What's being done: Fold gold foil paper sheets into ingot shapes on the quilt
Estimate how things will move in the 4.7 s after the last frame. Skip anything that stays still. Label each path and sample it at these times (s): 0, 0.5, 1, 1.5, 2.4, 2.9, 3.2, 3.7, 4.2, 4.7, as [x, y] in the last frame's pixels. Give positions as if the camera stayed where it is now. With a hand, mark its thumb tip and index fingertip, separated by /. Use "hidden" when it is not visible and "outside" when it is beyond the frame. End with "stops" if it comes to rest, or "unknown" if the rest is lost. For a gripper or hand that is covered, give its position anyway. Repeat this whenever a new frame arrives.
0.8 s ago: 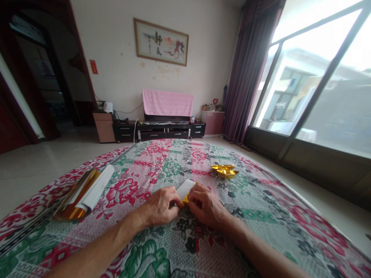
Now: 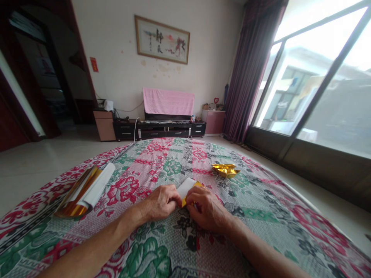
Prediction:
right hand: [191, 206]/[188, 209] [190, 200]/[190, 207] stops

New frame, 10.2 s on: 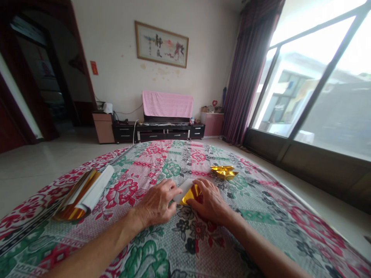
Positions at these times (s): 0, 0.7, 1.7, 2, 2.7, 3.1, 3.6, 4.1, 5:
gold and white foil sheet: [186, 193] [183, 197] [180, 199] [179, 198] [178, 197] [178, 194] stops
left hand: [173, 202]/[182, 195] [173, 195]/[173, 199] [178, 201]/[176, 200] [175, 198]/[175, 200] [173, 208]/[177, 203] [176, 205]/[176, 203] [172, 204]/[174, 201] [178, 204]/[176, 204] [179, 200]/[176, 204]
right hand: [191, 201]/[193, 186] [196, 198]/[195, 199] [200, 216]/[183, 214] [199, 214]/[183, 215] [188, 217]/[180, 216] [179, 216]/[180, 215] [183, 209]/[181, 214] [192, 212]/[183, 216] [186, 211]/[184, 213]

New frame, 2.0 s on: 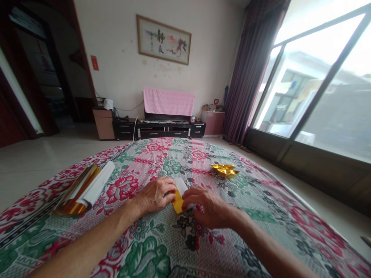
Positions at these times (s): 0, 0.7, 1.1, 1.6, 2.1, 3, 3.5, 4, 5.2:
left hand: [175, 195]/[176, 197] [174, 205]/[178, 200] [177, 202]/[177, 200] [173, 201]/[174, 198] [178, 201]/[177, 202] [180, 198]/[176, 201] stops
right hand: [200, 211]/[183, 212] [189, 215]/[181, 213] [180, 213]/[181, 212] [184, 206]/[182, 211] [193, 209]/[184, 213] [186, 208]/[184, 210] [192, 207]/[185, 212] [198, 208]/[186, 213] [200, 210]/[187, 215]

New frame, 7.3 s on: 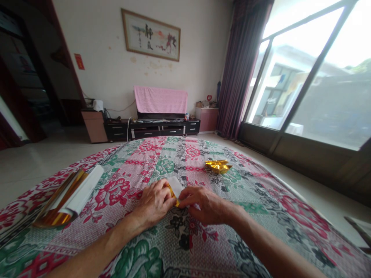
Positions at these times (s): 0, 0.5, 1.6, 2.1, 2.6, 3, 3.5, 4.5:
left hand: [175, 198]/[169, 203] [175, 197]/[168, 202] [172, 198]/[167, 202] [171, 198]/[167, 202] [171, 198]/[167, 202] [173, 197]/[168, 202] [164, 192]/[168, 194] [166, 197]/[168, 196]
right hand: [194, 209]/[178, 212] [191, 211]/[179, 216] [185, 211]/[175, 215] [188, 211]/[175, 215] [189, 209]/[176, 213] [184, 204]/[172, 208] [181, 204]/[171, 208] [177, 208]/[166, 208]

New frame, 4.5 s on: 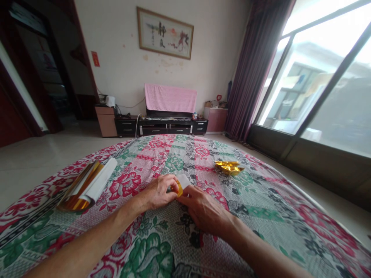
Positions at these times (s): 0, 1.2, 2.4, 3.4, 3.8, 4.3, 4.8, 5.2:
left hand: [176, 194]/[178, 194] [179, 191]/[177, 193] [180, 195]/[177, 193] [174, 186]/[177, 189] [174, 186]/[178, 187] [175, 188]/[179, 191] [178, 190]/[179, 191] [181, 192]/[179, 193]
right hand: [188, 206]/[177, 205] [197, 194]/[187, 192] [198, 203]/[191, 207] [199, 210]/[189, 217] [200, 206]/[189, 209] [194, 204]/[184, 206] [189, 198]/[188, 202] [191, 199]/[189, 196]

